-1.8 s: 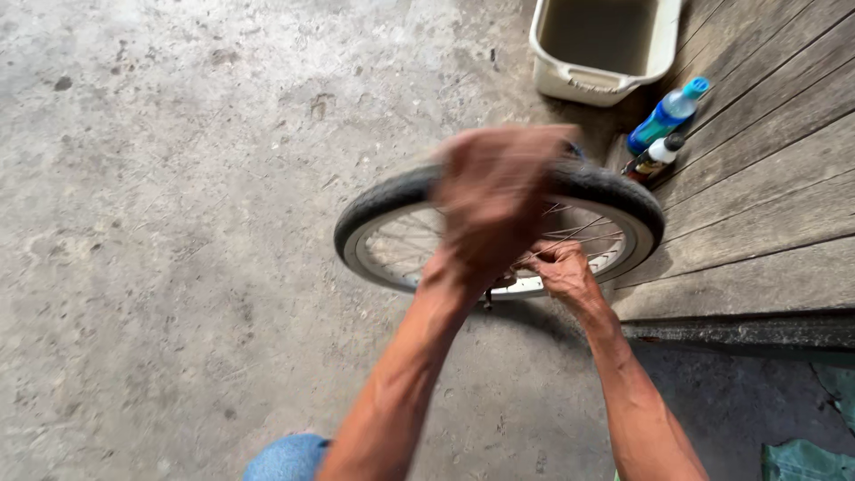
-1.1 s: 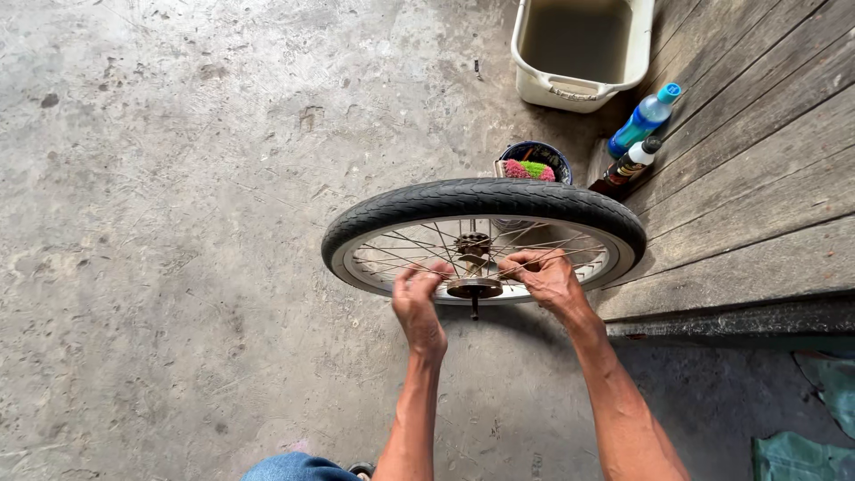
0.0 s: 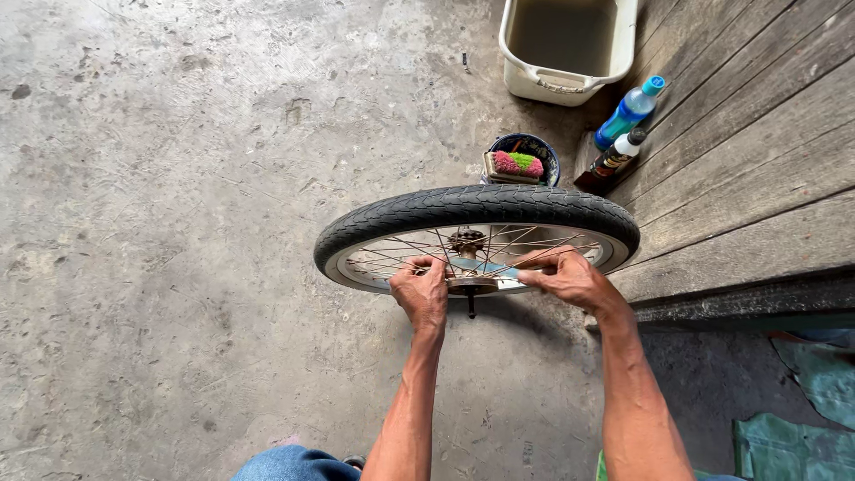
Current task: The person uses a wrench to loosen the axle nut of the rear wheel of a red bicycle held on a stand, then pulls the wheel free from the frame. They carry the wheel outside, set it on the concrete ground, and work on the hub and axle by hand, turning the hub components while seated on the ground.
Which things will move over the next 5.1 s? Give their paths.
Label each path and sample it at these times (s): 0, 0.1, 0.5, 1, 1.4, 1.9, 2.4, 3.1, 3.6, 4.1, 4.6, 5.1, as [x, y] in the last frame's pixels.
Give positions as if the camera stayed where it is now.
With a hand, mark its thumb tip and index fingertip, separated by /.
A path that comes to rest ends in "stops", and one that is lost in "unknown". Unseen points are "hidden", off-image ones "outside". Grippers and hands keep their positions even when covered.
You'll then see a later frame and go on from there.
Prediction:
light blue abrasive strip: [476, 266] [474, 263] [468, 258] [470, 257] [467, 253] [468, 249] [471, 258] [478, 257] [473, 259] [480, 266] stops
left hand: [438, 233]/[441, 243] [423, 231]/[431, 247] [418, 233]/[429, 248] [428, 227]/[427, 240] [444, 227]/[443, 236] [452, 238]/[455, 243] [466, 227]/[458, 251] [468, 234]/[460, 253] [464, 228]/[458, 255] [468, 234]/[457, 248] [468, 232]/[458, 252] [475, 229]/[460, 250]
right hand: [512, 276]/[506, 266] [519, 268]/[518, 258] [498, 249]/[502, 246] [516, 254]/[509, 250] [516, 258]/[513, 253] [507, 255]/[502, 255] [504, 281]/[499, 258] [508, 268]/[503, 263] [512, 266]/[499, 257] [512, 270]/[504, 261] [522, 288]/[507, 259] [520, 272]/[513, 256]

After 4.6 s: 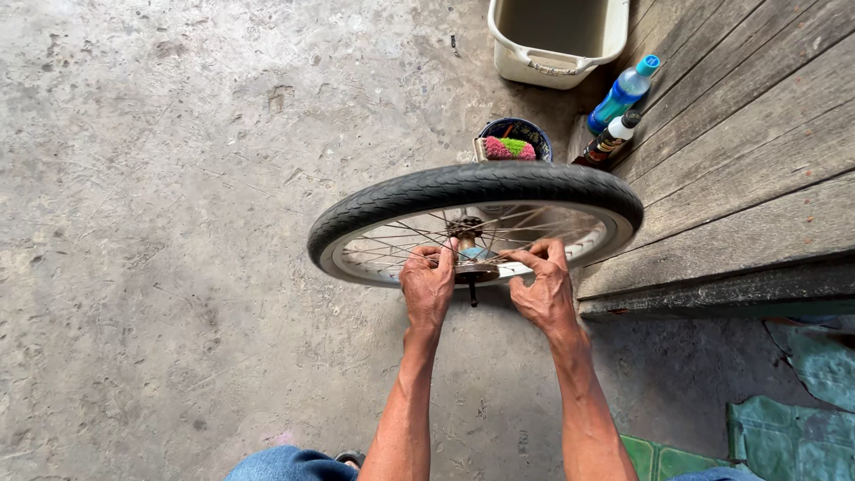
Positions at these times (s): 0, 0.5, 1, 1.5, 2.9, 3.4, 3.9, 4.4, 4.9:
left hand: [459, 219]/[449, 239] [465, 215]/[451, 237] [461, 213]/[448, 237] [455, 219]/[449, 238] [458, 237]/[458, 255] [407, 242]/[429, 235] [429, 234]/[449, 251] [433, 263]/[443, 253] [408, 268]/[397, 254]
right hand: [515, 274]/[499, 245] [513, 259]/[505, 242] [513, 255]/[508, 246] [510, 249]/[504, 241] [518, 217]/[515, 229] [522, 217]/[516, 229] [517, 219]/[509, 231] [522, 220]/[514, 230] [524, 219]/[517, 232]

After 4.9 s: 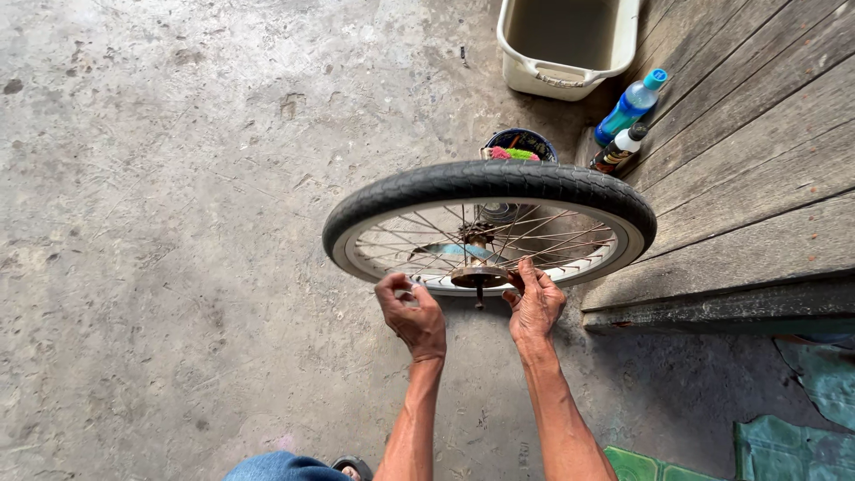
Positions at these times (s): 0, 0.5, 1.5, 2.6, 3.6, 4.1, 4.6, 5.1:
bicycle wheel with black tire: [485, 234] [493, 228] [496, 232] [564, 305] [638, 364] [631, 361] [618, 359] [616, 359]
light blue abrasive strip: [462, 250] [467, 246] [473, 257] [543, 318] [618, 370] [604, 370] [592, 357] [593, 360]
left hand: [410, 275]/[400, 261] [409, 233]/[418, 225] [390, 232]/[426, 237] [496, 299]/[493, 284] [564, 339]/[551, 322] [558, 337]/[556, 327] [551, 335]/[548, 332] [556, 336]/[540, 340]
right hand: [525, 229]/[518, 242] [531, 230]/[523, 243] [532, 232]/[525, 242] [608, 322]/[607, 322] [695, 380]/[687, 363] [655, 370]/[663, 355] [637, 369]/[638, 351] [639, 373]/[635, 356]

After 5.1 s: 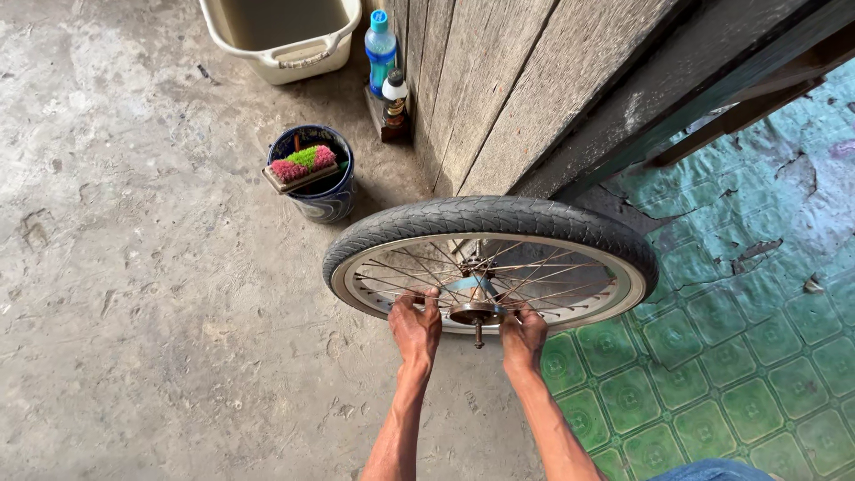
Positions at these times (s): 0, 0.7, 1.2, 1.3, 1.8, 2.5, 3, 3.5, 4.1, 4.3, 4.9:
light blue abrasive strip: [469, 283] [466, 282] [467, 284] [468, 284] [465, 286] [467, 287] [463, 290] [468, 296] [465, 300] [471, 303] [467, 295]
left hand: [436, 280]/[428, 290] [435, 277]/[430, 285] [439, 279]/[433, 283] [439, 281]/[435, 281] [440, 280]/[432, 284] [444, 286]/[428, 292] [440, 287]/[433, 292] [455, 292]/[450, 293] [441, 294]/[437, 301] [447, 300]/[438, 303] [445, 288]/[435, 295]
right hand: [498, 274]/[490, 262] [500, 266]/[501, 261] [504, 275]/[507, 277] [497, 279]/[500, 279] [495, 266]/[499, 264] [494, 272]/[492, 271] [492, 276]/[491, 281] [494, 292]/[495, 295] [496, 285]/[499, 293] [503, 298]/[504, 300] [499, 289]/[502, 295]

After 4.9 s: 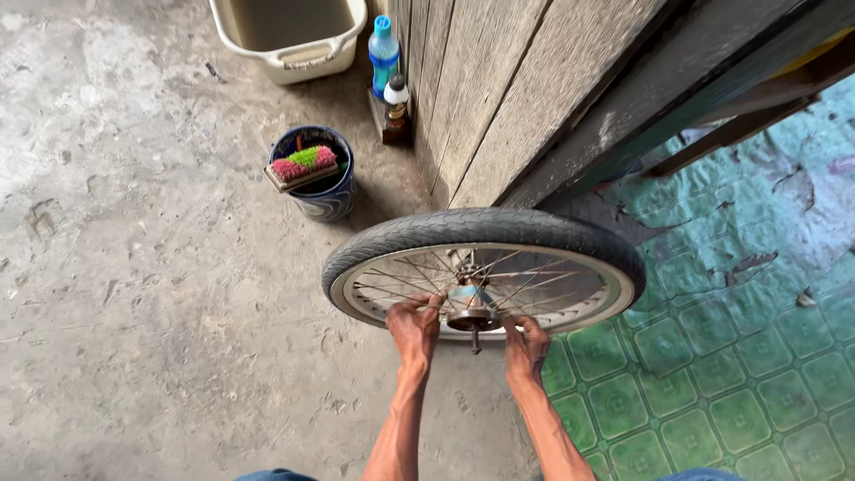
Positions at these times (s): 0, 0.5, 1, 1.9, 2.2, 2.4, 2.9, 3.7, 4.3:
left hand: [445, 285]/[435, 291] [445, 287]/[437, 291] [441, 286]/[435, 294] [438, 293]/[437, 292] [436, 292]/[428, 297] [440, 302]/[432, 299] [442, 295]/[436, 297] stops
right hand: [498, 286]/[501, 292] [496, 285]/[498, 283] [496, 279]/[491, 273] [490, 284]/[490, 288] [491, 281]/[494, 287] [490, 280]/[491, 283] stops

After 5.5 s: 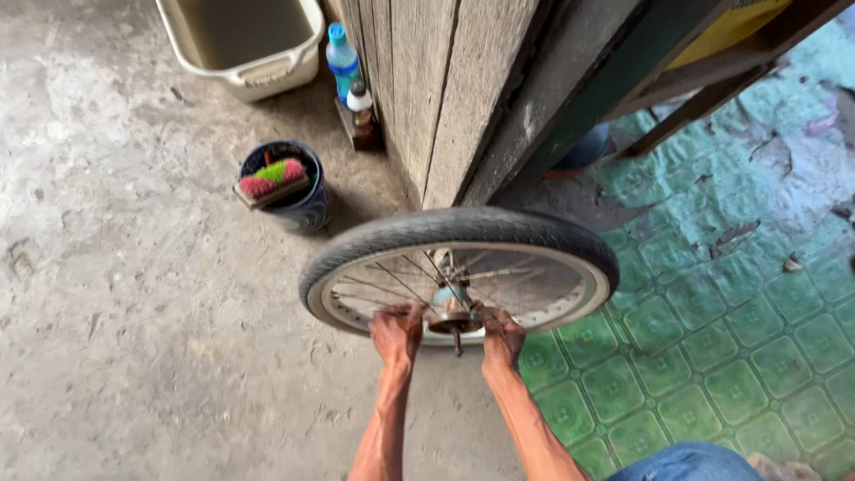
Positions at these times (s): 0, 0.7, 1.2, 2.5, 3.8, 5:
right hand: [471, 261]/[470, 252] [466, 278]/[467, 280] [482, 277]/[481, 285] [473, 279]/[470, 280] [476, 284]/[478, 278] [473, 296]/[468, 294]

